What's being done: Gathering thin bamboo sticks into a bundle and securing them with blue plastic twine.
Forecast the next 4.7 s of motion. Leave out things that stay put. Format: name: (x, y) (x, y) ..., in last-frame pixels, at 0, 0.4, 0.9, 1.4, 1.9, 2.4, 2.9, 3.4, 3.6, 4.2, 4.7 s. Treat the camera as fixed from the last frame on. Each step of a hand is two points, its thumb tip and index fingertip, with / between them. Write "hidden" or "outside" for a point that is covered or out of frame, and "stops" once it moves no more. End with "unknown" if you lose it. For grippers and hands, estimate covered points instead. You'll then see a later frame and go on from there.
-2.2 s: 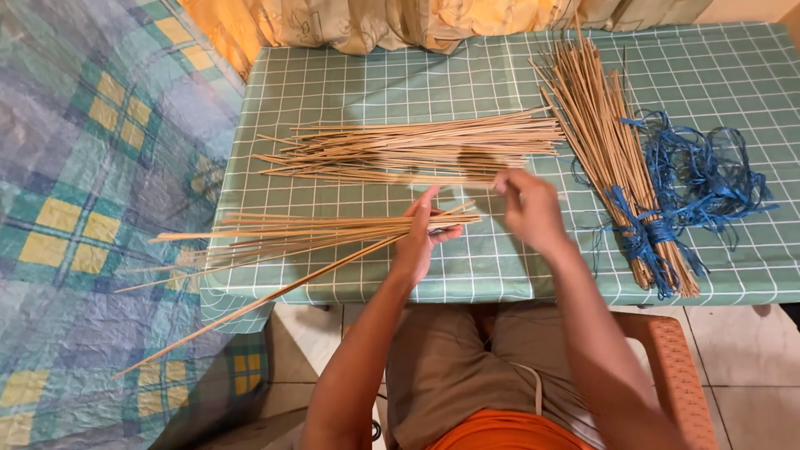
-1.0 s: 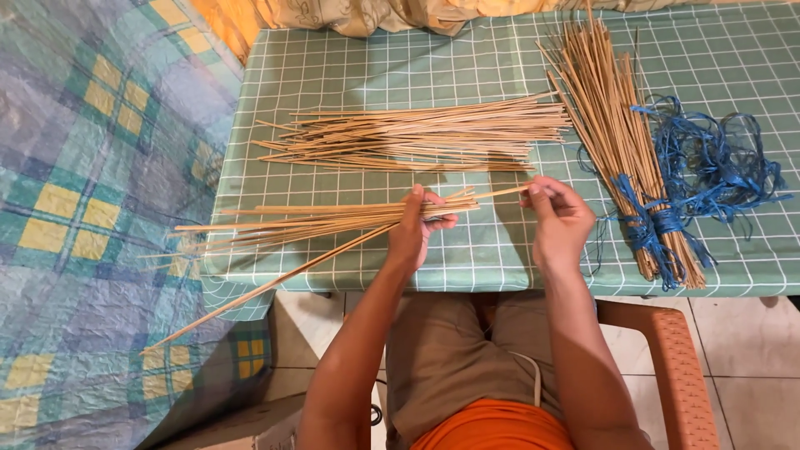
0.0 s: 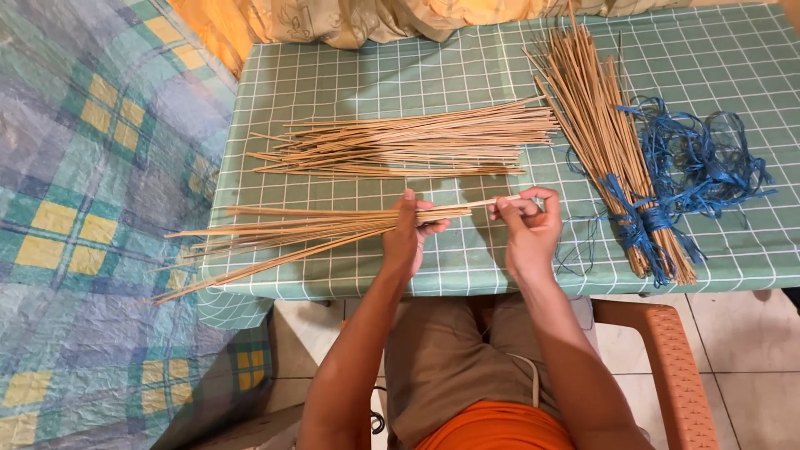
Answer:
bundle of thin bamboo sticks: (325, 230) (325, 231) (318, 244) (316, 244) (315, 238) (317, 227) (317, 223) (314, 224) (313, 227) (316, 226) (325, 225)
small bunch of bamboo sticks: hidden hidden hidden hidden hidden hidden (395, 168) (403, 165) (418, 162) (392, 191) (340, 213)
left hand: (405, 194)/(429, 207) (410, 197)/(433, 213) (424, 198)/(440, 217) (430, 209)/(429, 180) (433, 201)/(442, 183) (419, 197)/(438, 188) (426, 198)/(447, 187) (426, 197)/(447, 185) (424, 196)/(445, 185) (436, 203)/(446, 179) (427, 200)/(444, 187)
right hand: (501, 200)/(526, 194) (475, 220)/(476, 206) (476, 210)/(475, 204) (474, 211)/(477, 198) (478, 209)/(478, 202) (488, 198)/(484, 191) (484, 182)/(489, 163) (515, 164)/(510, 165) (543, 163)/(540, 166) (512, 212)/(505, 213) (491, 210)/(482, 208)

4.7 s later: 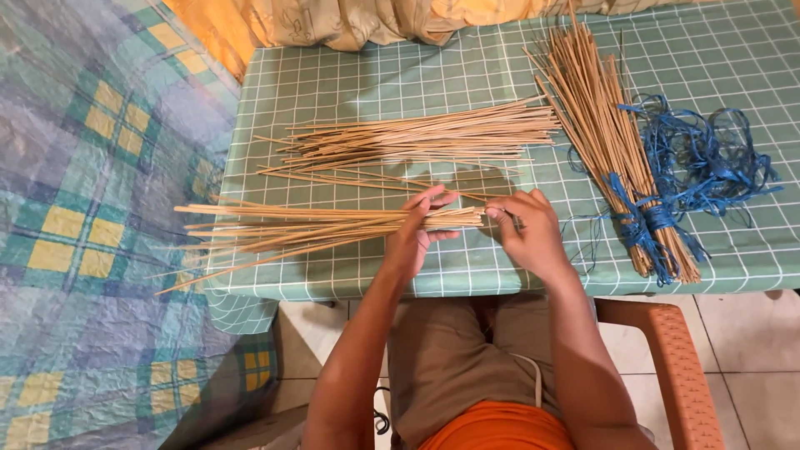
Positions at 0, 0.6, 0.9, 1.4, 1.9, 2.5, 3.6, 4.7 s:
bundle of thin bamboo sticks: (325, 228) (328, 237) (329, 245) (325, 246) (321, 246) (316, 243) (320, 235) (316, 231)
few thin bamboo sticks: (381, 184) (381, 184) (381, 184) (381, 184) (381, 184) (381, 184) (382, 190) (407, 141)
left hand: (427, 202)/(444, 188) (429, 201)/(443, 193) (431, 202)/(446, 195) (428, 201)/(441, 194) (426, 199)/(438, 195) (422, 201)/(441, 216) (441, 209)/(448, 195) (440, 206)/(445, 189)
right hand: (490, 211)/(482, 210) (510, 198)/(525, 177) (484, 220)/(487, 184) (499, 228)/(502, 176) (493, 204)/(499, 173) (470, 211)/(469, 204) (493, 215)/(499, 215) (537, 197)/(531, 197)

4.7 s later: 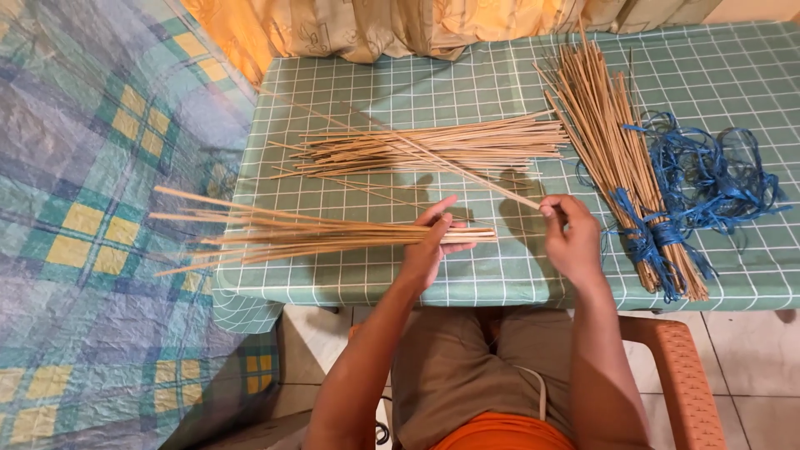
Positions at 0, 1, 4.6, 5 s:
bundle of thin bamboo sticks: (328, 235) (326, 247) (325, 246) (319, 258)
left hand: (450, 215)/(455, 198) (442, 210)/(442, 218) (434, 205)/(438, 215) (419, 202)/(423, 215)
right hand: (546, 209)/(539, 208) (515, 212)/(532, 192) unknown

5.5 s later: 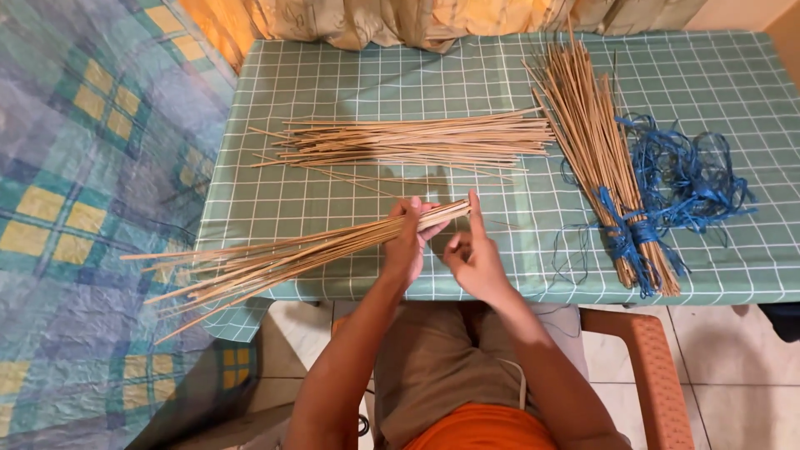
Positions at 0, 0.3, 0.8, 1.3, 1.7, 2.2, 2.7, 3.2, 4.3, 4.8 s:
bundle of thin bamboo sticks: (310, 249) (302, 249) (305, 237) (312, 236) (300, 250) (299, 245) (296, 241) (304, 233) (280, 255) (276, 250)
thin bamboo stick: hidden hidden hidden hidden hidden (399, 158) (435, 156) hidden hidden hidden
left hand: (413, 197)/(418, 214) (405, 196)/(412, 211) (432, 205)/(434, 185) (437, 208)/(442, 216) (431, 203)/(438, 214) (425, 201)/(431, 210) (429, 202)/(430, 185) (437, 209)/(445, 203) (432, 208)/(442, 210) (424, 201)/(434, 203)
right hand: (456, 254)/(471, 193) (496, 226)/(488, 204) (524, 207)/(518, 208) (499, 217)/(493, 208) (504, 199)/(499, 175) (516, 191)/(514, 180) (559, 189)/(552, 182) (500, 221)/(492, 219) (495, 217)/(490, 186) (498, 170)/(499, 170)

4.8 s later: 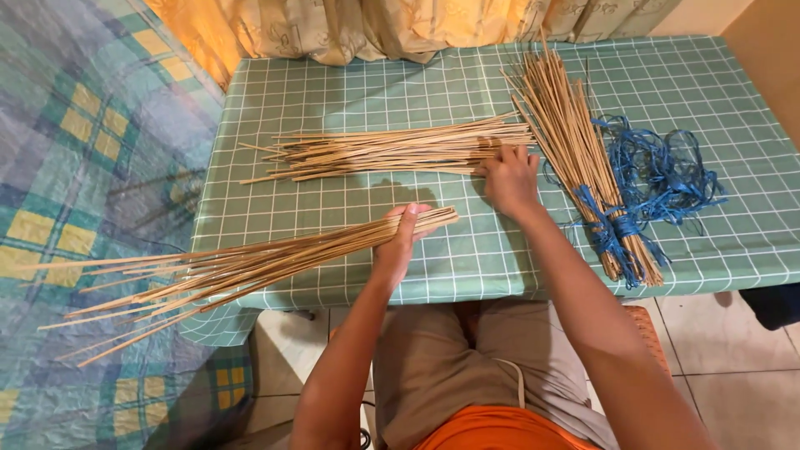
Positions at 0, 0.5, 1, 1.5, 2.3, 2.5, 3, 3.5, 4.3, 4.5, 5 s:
bundle of thin bamboo sticks: (269, 259) (279, 248) (279, 238) (280, 254) (279, 252) (278, 253) (279, 241) (289, 233) (272, 237) (271, 238) (272, 251)
few thin bamboo sticks: (388, 166) (397, 198) hidden hidden hidden hidden hidden hidden hidden hidden hidden
few thin bamboo sticks: hidden hidden hidden hidden hidden hidden hidden hidden hidden (404, 164) (412, 180)
left hand: (412, 205)/(422, 206) (422, 207)/(430, 199) (428, 214)/(438, 214) (401, 203)/(414, 203) (413, 206)/(424, 212) (413, 208)/(427, 215) (405, 208)/(431, 230) (423, 215)/(433, 198) (409, 218)/(427, 208) (406, 215)/(423, 207) (408, 212)/(414, 189)
right hand: (482, 173)/(483, 173) (529, 193)/(521, 193) (476, 225)/(472, 230) (501, 215)/(525, 181) (474, 244)/(481, 194) (467, 252)/(461, 209) (452, 233)/(448, 223) (453, 230)/(450, 224) (474, 156)/(466, 140) (473, 152)/(470, 147) (461, 184)/(444, 177)

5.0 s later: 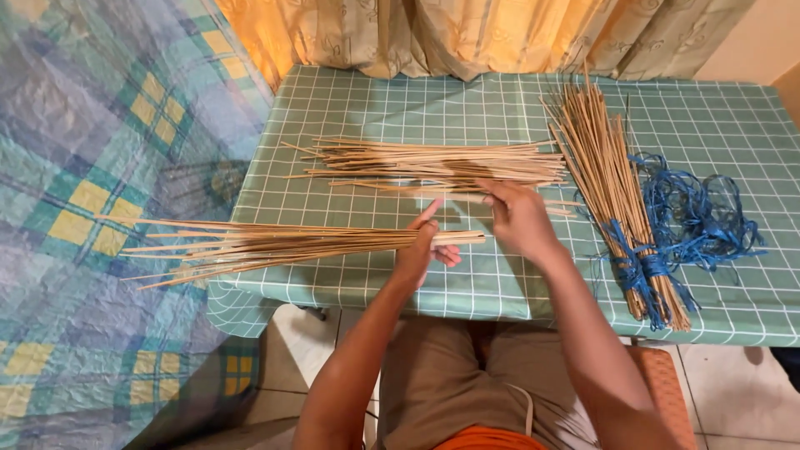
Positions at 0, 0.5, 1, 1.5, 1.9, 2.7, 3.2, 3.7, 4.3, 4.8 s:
few thin bamboo sticks: (444, 193) (430, 217) hidden hidden hidden hidden hidden hidden hidden hidden
small bunch of bamboo sticks: hidden hidden hidden hidden hidden hidden hidden (433, 156) (434, 149) (459, 98)
left hand: (436, 223)/(443, 201) (440, 222)/(453, 220) (421, 216)/(435, 220) (420, 215)/(431, 219) (425, 217)/(431, 221) (429, 220)/(436, 226) (434, 223)/(456, 229) (432, 221)/(451, 225) (429, 220)/(447, 215) (429, 220)/(439, 204)
right hand: (491, 202)/(476, 193) (468, 220)/(463, 226) (482, 213)/(516, 189) (502, 239)/(522, 203) (489, 238)/(529, 199) (480, 231)/(477, 214) (480, 235)/(477, 226) (515, 177)/(511, 165) (543, 162)/(534, 166) (554, 185)/(544, 180)

